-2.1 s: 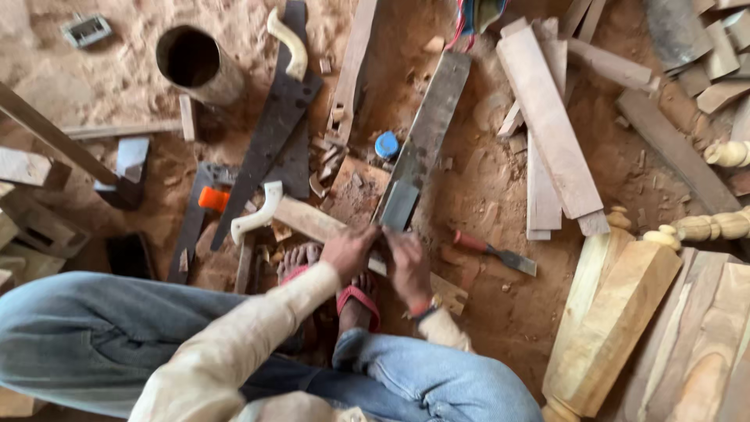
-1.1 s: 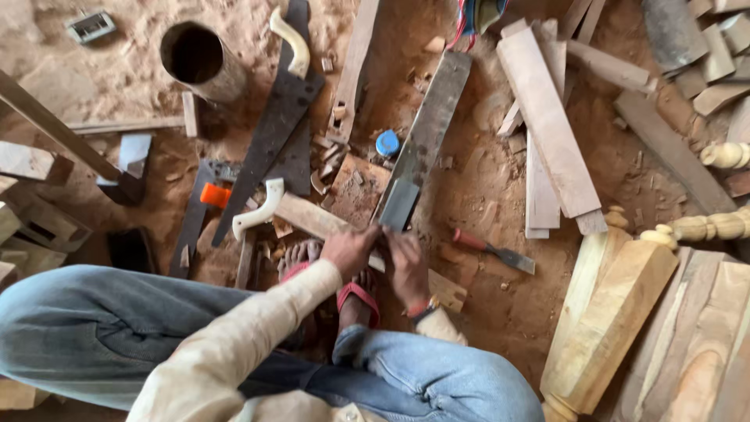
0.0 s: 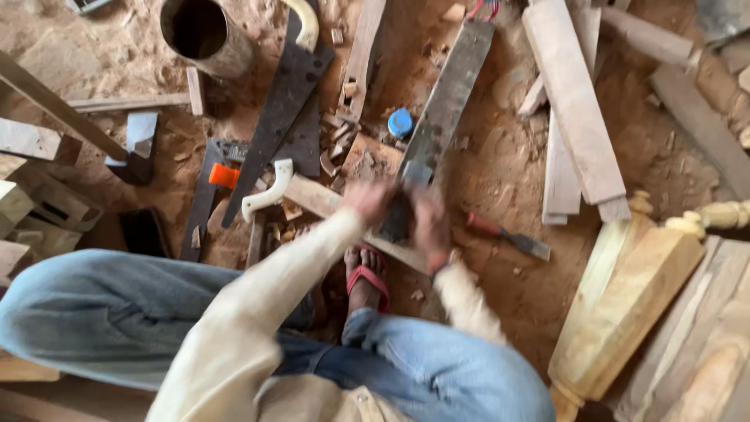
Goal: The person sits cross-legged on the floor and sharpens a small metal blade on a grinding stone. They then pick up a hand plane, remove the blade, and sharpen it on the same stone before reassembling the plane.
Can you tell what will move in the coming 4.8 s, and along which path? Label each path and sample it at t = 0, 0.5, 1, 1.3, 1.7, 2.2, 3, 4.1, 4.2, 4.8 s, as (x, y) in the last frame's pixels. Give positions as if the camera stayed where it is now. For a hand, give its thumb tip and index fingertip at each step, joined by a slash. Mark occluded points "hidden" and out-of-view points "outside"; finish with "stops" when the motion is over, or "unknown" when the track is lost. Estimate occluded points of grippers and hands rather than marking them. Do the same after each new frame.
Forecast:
metal sharpening jig with planer blades: (398, 206) (404, 197) (404, 197) (391, 224) (408, 180) (407, 183) (402, 198) (404, 170) (403, 183) (395, 219)
left hand: (387, 198)/(398, 184) (390, 199)/(399, 184) (391, 197)/(403, 176) (384, 217)/(391, 201) (396, 180)/(408, 160) (392, 185)/(405, 164) (390, 192)/(395, 186) (397, 172)/(405, 158) (393, 183)/(403, 170) (383, 213)/(391, 197)
right hand: (412, 203)/(408, 185) (417, 196)/(411, 180) (414, 200)/(410, 182) (410, 222)/(401, 203) (423, 182)/(415, 164) (423, 185)/(413, 167) (409, 204)/(411, 183) (413, 182)/(412, 161) (410, 187)/(409, 168) (399, 218)/(397, 200)

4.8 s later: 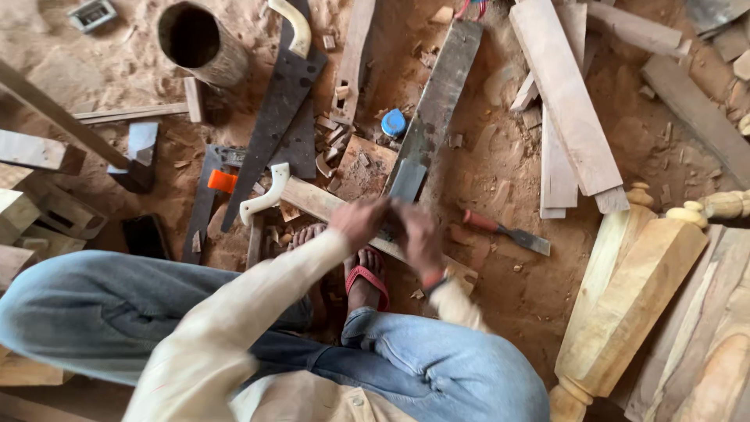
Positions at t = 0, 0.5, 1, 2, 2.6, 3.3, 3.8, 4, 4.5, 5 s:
metal sharpening jig with planer blades: (393, 219) (393, 222) (399, 225) (403, 229) (401, 228) (424, 175) (423, 178) (400, 230) (396, 230) (397, 223)
left hand: (381, 214)/(388, 199) (381, 214)/(394, 199) (392, 216)/(395, 206) (386, 221)/(405, 209) (384, 223)/(403, 206) (409, 176)/(422, 164) (409, 182)/(420, 170) (392, 224)/(403, 208) (389, 221)/(400, 206) (389, 218)/(398, 204)
right hand: (397, 218)/(393, 200) (400, 218)/(397, 202) (408, 226)/(402, 208) (415, 225)/(408, 210) (415, 217)/(410, 202) (424, 186)/(425, 169) (424, 186)/(427, 168) (414, 232)/(406, 215) (407, 231)/(402, 214) (408, 223)/(403, 208)

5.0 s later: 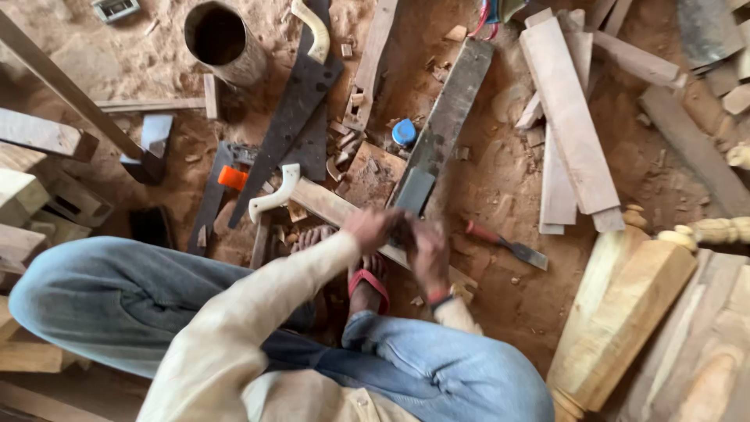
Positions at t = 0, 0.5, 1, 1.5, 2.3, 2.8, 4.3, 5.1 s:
metal sharpening jig with planer blades: (401, 230) (394, 231) (393, 234) (387, 235) (408, 183) (410, 186) (416, 188) (413, 181)
left hand: (393, 224)/(403, 211) (387, 224)/(398, 205) (381, 233)/(392, 215) (376, 230)/(389, 208) (401, 186)/(407, 169) (405, 182)/(409, 177) stops
right hand: (413, 230)/(408, 215) (409, 230)/(403, 211) (404, 234)/(401, 216) (397, 232)/(394, 215) (419, 187)/(414, 169) (414, 188)/(415, 173) (419, 214)/(416, 205) (418, 188)/(415, 173)

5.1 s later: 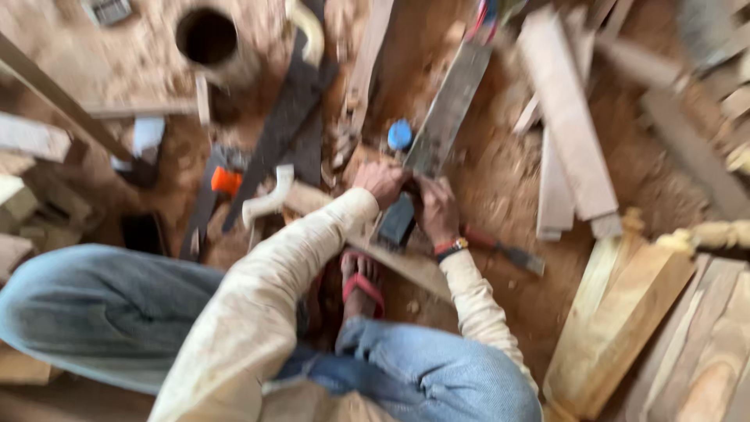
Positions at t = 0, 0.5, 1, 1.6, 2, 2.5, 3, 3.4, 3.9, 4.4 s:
metal sharpening jig with planer blades: (411, 185) (414, 184) (475, 201) (479, 246) (451, 261) (303, 47) (195, 17) hidden hidden hidden
left hand: (401, 184)/(405, 179) (399, 179)/(407, 174) (388, 195)/(376, 164) (442, 217)/(459, 205) (442, 243)/(443, 236) (291, 44)/(297, 18) (201, 37)/(180, 16) (223, 47)/(218, 40) stops
right hand: (416, 193)/(413, 177) (420, 191)/(415, 175) (486, 188)/(482, 162) (482, 227)/(474, 190) (448, 219)/(450, 184) (510, 208)/(547, 169) (490, 205)/(529, 180) (474, 214)/(507, 186) (465, 219)/(492, 191) (455, 221)/(488, 186)

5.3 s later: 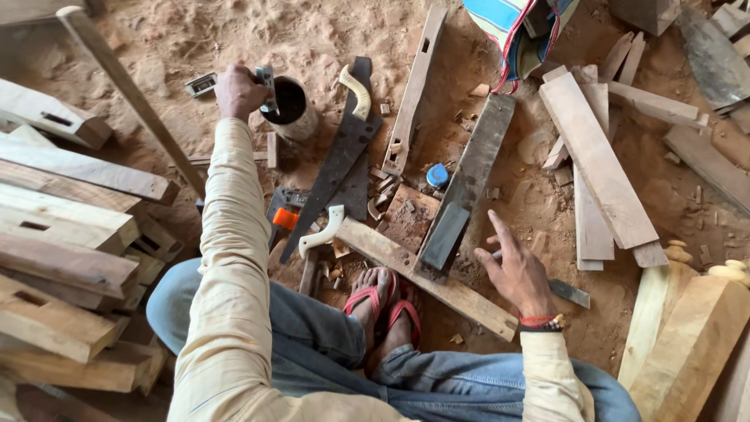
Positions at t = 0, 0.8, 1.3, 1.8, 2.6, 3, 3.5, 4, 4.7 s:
metal sharpening jig with planer blades: (266, 89) (318, 41) (458, 213) (504, 221) (515, 227) (514, 222) (508, 216) (509, 234) (513, 235)
left hand: (267, 88)/(258, 80) (318, 52)/(307, 36) (459, 221)/(458, 207) (491, 225)/(504, 212) (501, 233)/(516, 215) (500, 230)/(513, 210) (497, 227)/(502, 203) (488, 246)/(505, 216) (488, 245)/(508, 217)
right hand: (478, 253)/(493, 212) (478, 254)/(489, 220) (493, 251)/(511, 224) (497, 259)/(524, 225) (508, 264)/(537, 233) (511, 257)/(540, 236) (524, 245)/(535, 238) (527, 244)/(535, 234) (515, 247)/(528, 230)

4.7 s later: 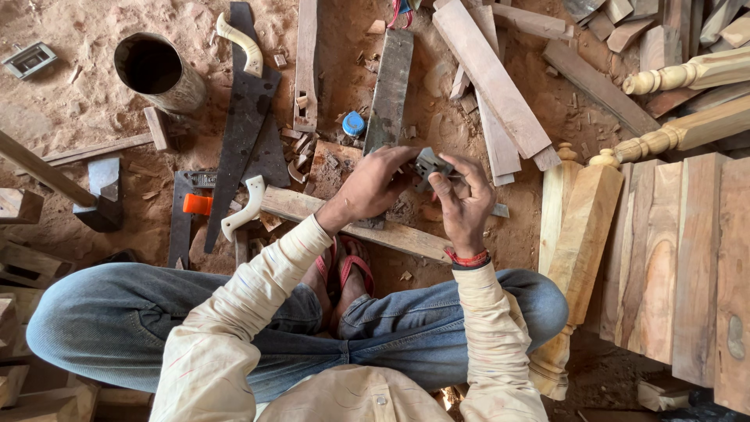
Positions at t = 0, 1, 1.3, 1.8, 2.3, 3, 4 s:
metal sharpening jig with planer blades: (431, 166) (414, 151) (414, 151) (417, 153) (420, 160) (421, 167) (427, 184)
left hand: (411, 181)/(423, 150) (407, 161)/(411, 142) (405, 159)/(414, 139) (407, 160)/(416, 146) (407, 162)/(416, 146) (417, 183)/(427, 146) (424, 183)/(421, 165)
right hand: (435, 176)/(443, 158) (436, 175)/(439, 167) (445, 176)/(447, 164) (441, 179)/(447, 169) (452, 172)/(462, 152) (450, 171)/(451, 159) (465, 162)/(466, 146)

